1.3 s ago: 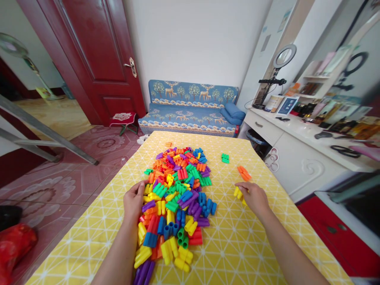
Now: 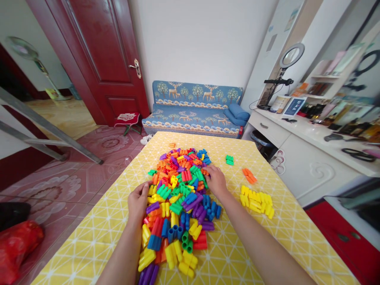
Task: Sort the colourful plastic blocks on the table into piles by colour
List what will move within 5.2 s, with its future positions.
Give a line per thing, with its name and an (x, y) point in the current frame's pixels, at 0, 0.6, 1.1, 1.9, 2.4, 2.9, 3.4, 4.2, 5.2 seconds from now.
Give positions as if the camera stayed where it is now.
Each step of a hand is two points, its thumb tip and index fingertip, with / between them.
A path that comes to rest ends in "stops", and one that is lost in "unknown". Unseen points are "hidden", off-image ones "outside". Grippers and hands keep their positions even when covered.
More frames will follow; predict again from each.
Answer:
orange plastic block: (205, 171) (241, 171) (260, 174) (256, 174) stops
red plastic block: (186, 176) (186, 176) (186, 176) (186, 176) (189, 175) (192, 174) (224, 173) (245, 175) (233, 171)
right hand: (207, 175)/(202, 170) (246, 169)/(244, 166) (263, 172)/(261, 172) (212, 172)/(210, 169) (188, 180)/(179, 173) (189, 176)/(192, 168) (226, 172)/(225, 171) (249, 173)/(246, 169) (234, 174)/(231, 168)

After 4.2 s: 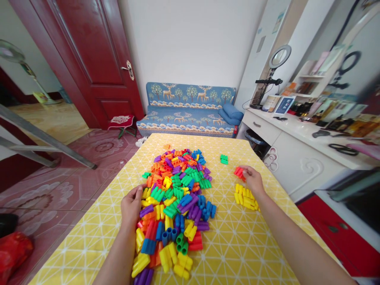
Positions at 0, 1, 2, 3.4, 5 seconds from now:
red plastic block: (239, 173) (227, 170) stops
orange plastic block: hidden (197, 188) (196, 188) (221, 206) hidden
right hand: (243, 172)/(240, 168) (229, 173)/(226, 167) (198, 191)/(193, 187) (225, 211)/(224, 200) unknown

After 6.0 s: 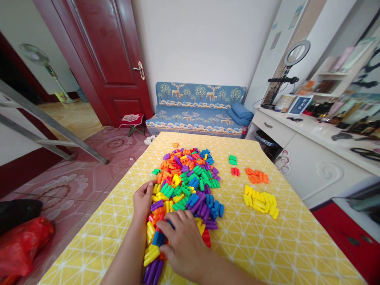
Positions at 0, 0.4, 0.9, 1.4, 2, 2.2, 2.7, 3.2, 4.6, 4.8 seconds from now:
red plastic block: (167, 215) (171, 209) (176, 201) (163, 190) (177, 197) (186, 192) (234, 174) stops
blue plastic block: (159, 238) (170, 220) (185, 204) (181, 201) (180, 202) stops
orange plastic block: (159, 213) (159, 213) (159, 213) (159, 213) (159, 213) (159, 213) (159, 213) (159, 213) (155, 214) (168, 201)
left hand: (153, 183)/(156, 181) (153, 182)/(156, 181) (166, 190)/(171, 189) (164, 190)/(165, 189) (170, 193)/(172, 193) (155, 183)/(161, 186) (145, 181)/(149, 183) stops
right hand: (160, 248)/(158, 226) (168, 223)/(164, 211) (186, 201)/(185, 195) (184, 201)/(182, 195) (179, 200)/(176, 191) (188, 193)/(189, 188) (237, 176)/(237, 175) (242, 176)/(242, 175) (154, 217)/(154, 212) (164, 205)/(166, 198)

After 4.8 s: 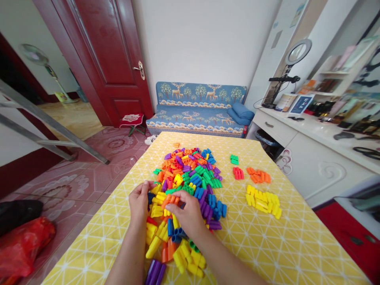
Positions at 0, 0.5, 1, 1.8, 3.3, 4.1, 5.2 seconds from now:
orange plastic block: (170, 202) (210, 190) (270, 183) (263, 177) stops
red plastic block: (151, 221) (151, 221) (151, 221) (151, 221) (151, 221) hidden (227, 193)
left hand: (148, 181)/(152, 183) (149, 182)/(152, 183) (149, 182)/(152, 183) (149, 182)/(152, 184) (148, 181)/(152, 183) (141, 184)/(145, 182) (172, 192)/(174, 188)
right hand: (166, 205)/(169, 199) (212, 190)/(213, 186) (273, 183)/(275, 182) (266, 180)/(268, 179) (162, 232)/(156, 228) (148, 236)/(146, 230) (232, 193)/(230, 188)

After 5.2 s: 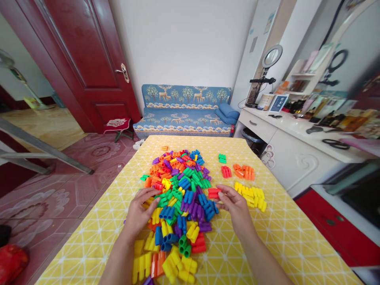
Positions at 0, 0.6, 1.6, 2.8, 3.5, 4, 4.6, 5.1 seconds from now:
red plastic block: (214, 193) (228, 175) stops
red plastic block: (198, 244) (198, 244) (198, 244) (241, 193) (242, 165) (242, 166) (227, 163) (223, 167)
right hand: (218, 193)/(217, 188) (234, 176)/(230, 171) (168, 245)/(158, 236) (240, 196)/(239, 189) (241, 167)/(242, 165) (238, 167)/(243, 164) (229, 164)/(226, 161) (231, 168)/(221, 168)

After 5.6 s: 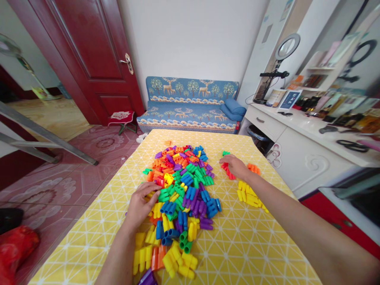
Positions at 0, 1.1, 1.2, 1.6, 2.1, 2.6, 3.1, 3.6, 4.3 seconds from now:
right hand: (230, 167)/(219, 165) (204, 219)/(206, 205) (202, 222)/(205, 206) (204, 208)/(200, 206) (183, 188)/(183, 187) (254, 183)/(250, 178) (258, 186)/(256, 182) (257, 187)/(258, 188) (253, 191)/(258, 187)

